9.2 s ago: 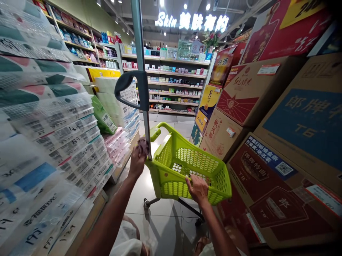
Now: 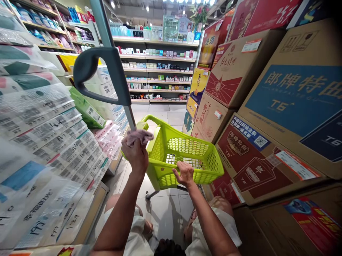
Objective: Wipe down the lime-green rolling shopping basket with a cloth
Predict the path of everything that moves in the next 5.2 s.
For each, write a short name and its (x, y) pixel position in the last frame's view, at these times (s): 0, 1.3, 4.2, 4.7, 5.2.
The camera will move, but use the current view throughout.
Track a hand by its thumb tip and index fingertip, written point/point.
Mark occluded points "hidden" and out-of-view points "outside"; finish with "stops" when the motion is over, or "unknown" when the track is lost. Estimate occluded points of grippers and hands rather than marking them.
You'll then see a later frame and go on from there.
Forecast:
lime-green rolling shopping basket: (179, 155) (175, 150) stops
pinkish-purple cloth: hidden (191, 164) (126, 164) (128, 161) (134, 161)
right hand: (174, 168)/(177, 170) (208, 169)/(201, 165) (162, 158)/(164, 163) (167, 160)/(168, 164) (172, 160)/(174, 167)

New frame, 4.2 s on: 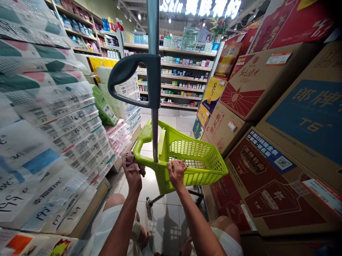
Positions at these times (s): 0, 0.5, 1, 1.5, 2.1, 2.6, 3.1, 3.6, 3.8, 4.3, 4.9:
lime-green rolling shopping basket: (182, 156) (183, 159) (181, 157) (176, 156) (175, 151) (175, 149) (178, 148) (179, 144) (176, 147) (181, 146) (181, 153)
pinkish-purple cloth: (133, 164) (135, 161) (141, 162) (147, 168) (160, 169) (163, 159) (167, 148) (165, 156) (147, 144) (153, 149) (149, 149)
left hand: (138, 163)/(134, 159) (130, 160)/(139, 159) (149, 168)/(149, 167) (150, 170)/(154, 169) (165, 172)/(167, 167) (166, 162)/(168, 157) (169, 151)/(170, 150) (169, 161)/(171, 156) (150, 149)/(152, 143) (155, 151)/(156, 149) (151, 153)/(154, 149)
right hand: (169, 163)/(169, 168) (174, 166)/(174, 170) (179, 167)/(180, 174) (190, 165)/(183, 162) (188, 167)/(189, 163) (192, 167)/(193, 162) (187, 174)/(185, 168) (189, 169)/(184, 165) (188, 171)/(182, 165) (190, 170)/(184, 166) (199, 175)/(191, 171)

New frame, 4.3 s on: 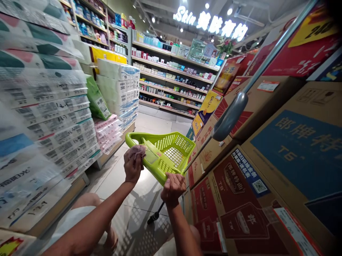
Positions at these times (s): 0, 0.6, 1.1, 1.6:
lime-green rolling shopping basket: (166, 154) (164, 161) (158, 163) (157, 162)
pinkish-purple cloth: (137, 152) (132, 152) (122, 149) (120, 145)
left hand: (138, 155)/(140, 153) (133, 156)/(138, 153) (116, 147)/(120, 140) (115, 139)/(123, 139)
right hand: (169, 181)/(164, 175) (177, 188)/(170, 182) (182, 193)/(174, 188) (182, 194)/(174, 190)

